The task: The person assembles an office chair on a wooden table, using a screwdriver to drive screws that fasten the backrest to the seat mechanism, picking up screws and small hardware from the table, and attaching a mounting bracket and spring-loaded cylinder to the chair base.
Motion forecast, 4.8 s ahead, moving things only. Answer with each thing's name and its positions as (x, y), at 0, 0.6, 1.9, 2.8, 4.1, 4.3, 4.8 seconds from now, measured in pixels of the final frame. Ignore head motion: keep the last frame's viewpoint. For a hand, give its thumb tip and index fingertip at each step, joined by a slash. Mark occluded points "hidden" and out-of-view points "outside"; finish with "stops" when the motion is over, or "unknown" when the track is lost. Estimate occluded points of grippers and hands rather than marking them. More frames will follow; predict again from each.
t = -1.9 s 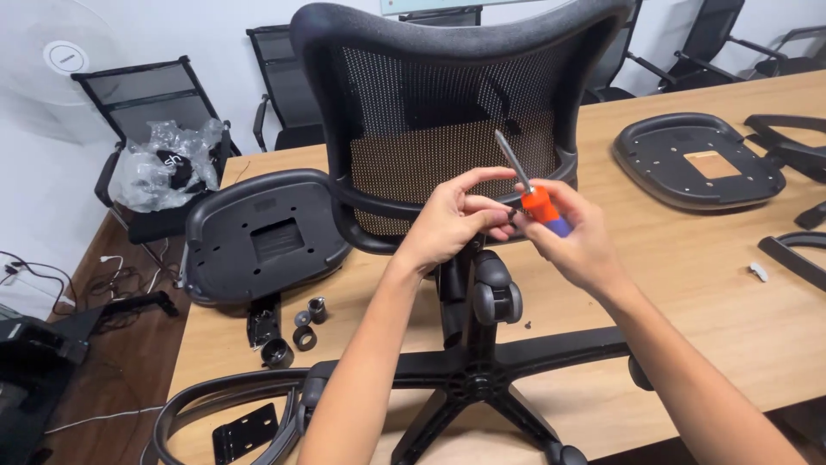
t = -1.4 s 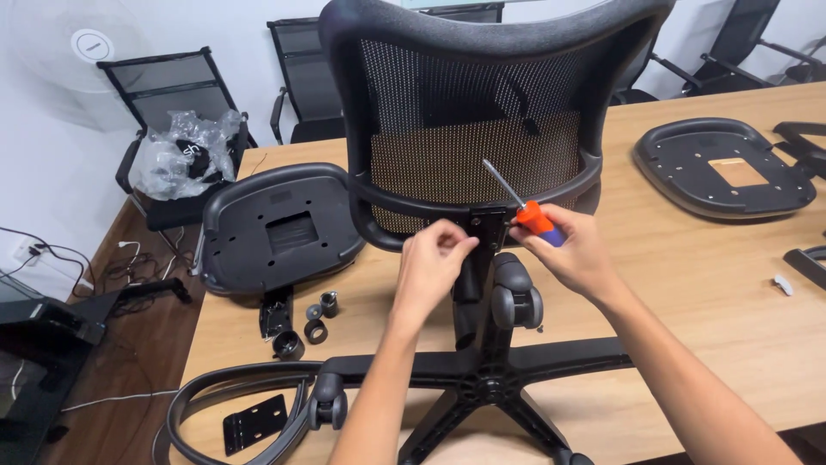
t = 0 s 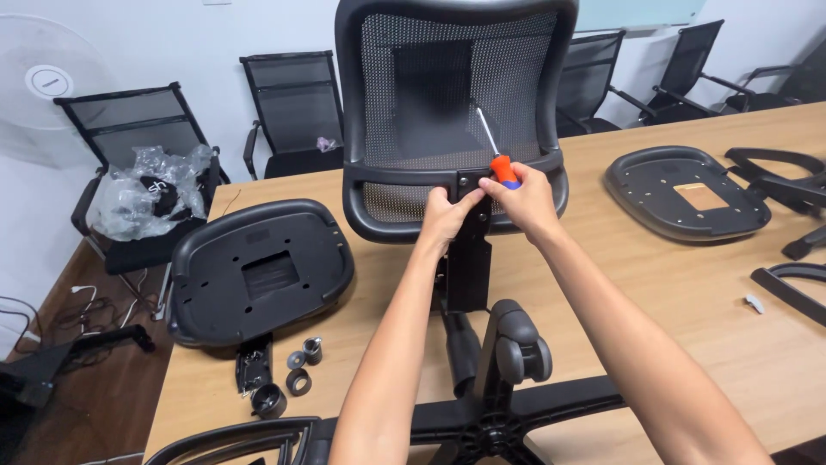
orange and blue screwdriver: (501, 165) (520, 172) (513, 171) (497, 175) (500, 174) (502, 177) (495, 177)
small dark screw: (481, 182) (485, 171) (481, 164) stops
left hand: (482, 188)/(479, 188) (481, 175)/(478, 181) (480, 170)/(473, 177) (479, 172)/(472, 175) (477, 168)/(466, 182) (482, 174)/(473, 180) (479, 168)/(468, 177)
right hand: (483, 181)/(492, 180) (522, 193)/(524, 177) (544, 190)/(521, 171) (499, 193)/(520, 163) (531, 199)/(517, 170) (509, 200)/(523, 176) (500, 204)/(509, 186)

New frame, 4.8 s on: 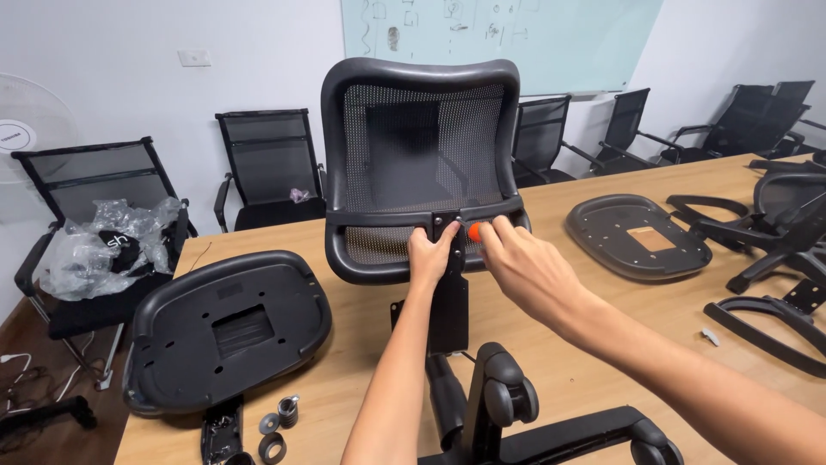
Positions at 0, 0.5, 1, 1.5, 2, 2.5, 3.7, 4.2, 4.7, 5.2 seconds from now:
right hand: (482, 255)/(490, 239) (501, 250)/(499, 227) (496, 235)/(517, 217) (497, 221)/(524, 238) (511, 260)/(495, 234) (507, 252)/(510, 219) (488, 226)/(511, 226) (497, 232)/(510, 234) (519, 253)/(496, 230) (516, 249)/(502, 224)

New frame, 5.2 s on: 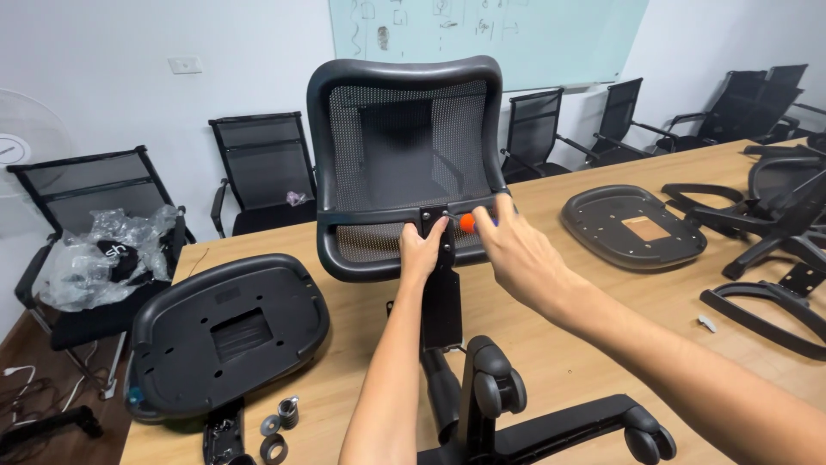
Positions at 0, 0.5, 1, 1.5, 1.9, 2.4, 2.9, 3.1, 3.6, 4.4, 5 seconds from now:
right hand: (501, 242)/(486, 218) (477, 238)/(490, 208) (466, 219)/(487, 222) (472, 219)/(495, 222) (481, 234)/(498, 218) (467, 227)/(483, 217) (483, 234)/(491, 216) (479, 224)/(499, 219) (477, 218)/(510, 235) (480, 216)/(502, 221) (479, 216)/(498, 217)

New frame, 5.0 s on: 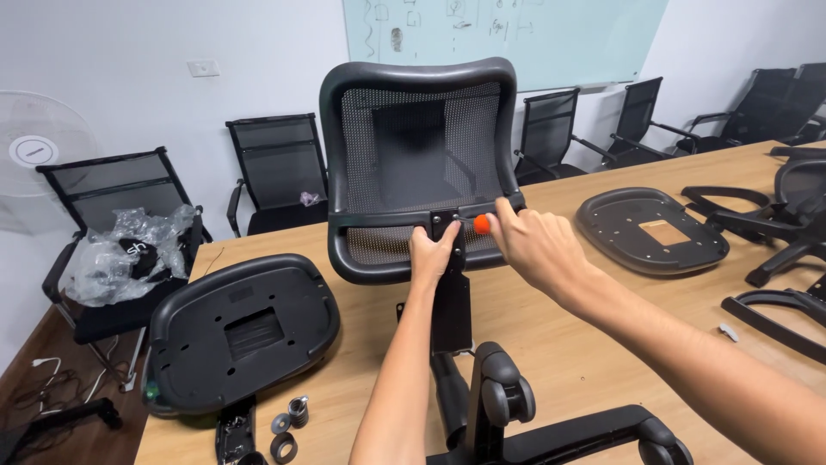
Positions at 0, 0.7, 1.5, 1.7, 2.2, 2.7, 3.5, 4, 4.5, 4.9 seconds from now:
orange and blue screwdriver: (483, 225) (484, 226) (488, 230) (484, 224) (481, 227) (481, 222) (494, 233) (522, 257) (515, 276) (430, 306)
black mesh chair backrest with bracket: (421, 167) (423, 167) (423, 168) (423, 166) (421, 167) (423, 166) (430, 165) (457, 186) (472, 202) (473, 220)
small dark screw: (456, 217) (458, 218) (459, 217) (458, 217) (457, 216) (459, 216) (465, 220) (495, 270) hidden hidden
left hand: (456, 222)/(444, 225) (454, 221)/(444, 228) (456, 222)/(445, 228) (458, 222)/(446, 228) (458, 223)/(445, 225) (459, 223)/(446, 232) (462, 227)/(448, 235) (480, 276)/(463, 297) (490, 312)/(473, 327) (405, 318)/(416, 319)
right hand: (490, 218)/(509, 218) (492, 215)/(507, 222) (496, 225)/(517, 227) (482, 236)/(506, 225) (490, 245)/(506, 233) (483, 225)/(507, 232) (495, 242)/(520, 240) (536, 271)/(549, 267) (527, 293)/(536, 281) (445, 337)/(448, 304)

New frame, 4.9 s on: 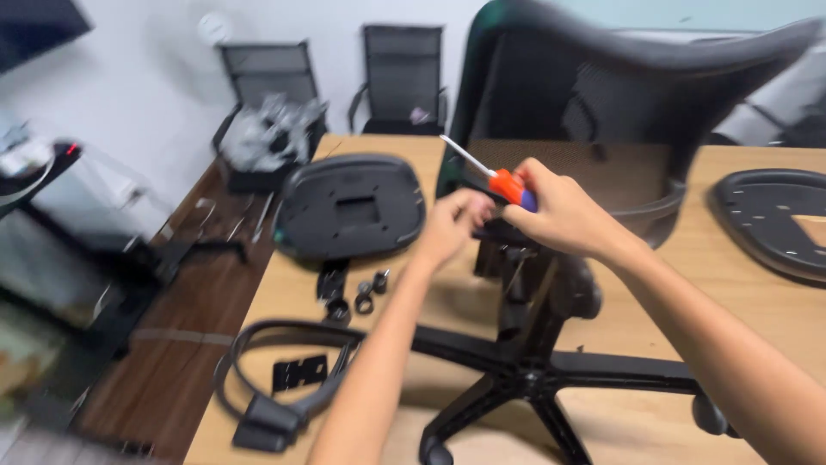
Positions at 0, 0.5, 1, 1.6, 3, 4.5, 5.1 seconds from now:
orange and blue screwdriver: (505, 183) (323, 251) (310, 273) (312, 278) (318, 288) (309, 269) (328, 281)
left hand: (480, 201)/(489, 206) (303, 238)/(315, 239) (288, 283)/(293, 277) (302, 295)/(299, 285) (306, 298)/(302, 292) (302, 285)/(307, 281) (294, 291)/(295, 287)
right hand: (510, 209)/(520, 187) (325, 270)/(327, 257) (317, 281)/(316, 278) (314, 282)/(311, 274) (317, 292)/(318, 282) (296, 277)/(303, 284) (325, 290)/(329, 286)

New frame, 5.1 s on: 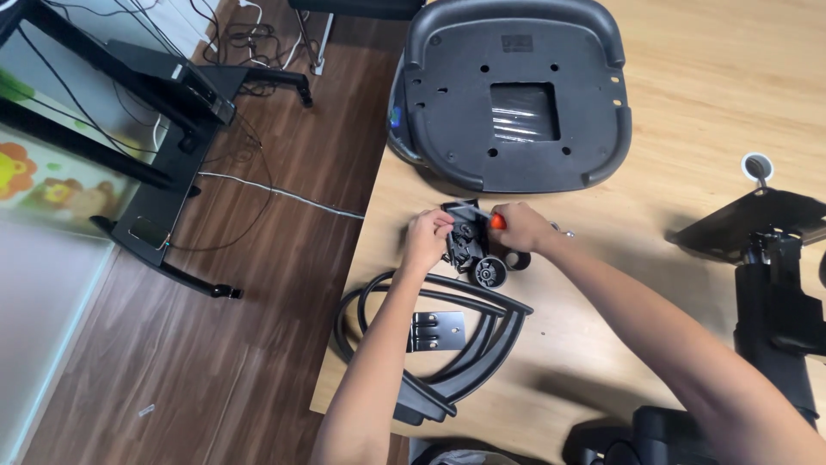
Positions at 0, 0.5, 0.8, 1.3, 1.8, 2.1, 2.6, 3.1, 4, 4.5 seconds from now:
orange and blue screwdriver: (497, 221) (488, 232) (481, 238) (494, 222) (499, 216) (496, 225) (485, 235) (489, 227) (477, 237) (482, 241)
left hand: (449, 226)/(450, 220) (462, 240)/(463, 232) (463, 249)/(465, 239) (469, 242)/(468, 228) (472, 236)/(471, 220) (460, 231)/(464, 225) (471, 249)/(470, 234) (466, 224)/(473, 224) (460, 249)/(454, 237) (452, 244)/(454, 238)
right hand: (494, 235)/(496, 226) (486, 243)/(483, 229) (478, 252)/(478, 237) (477, 231)/(472, 231) (479, 232)/(477, 223) (488, 230)/(481, 224) (478, 238)/(478, 234) (478, 234)/(475, 228) (474, 245)/(466, 231) (478, 255)/(475, 238)

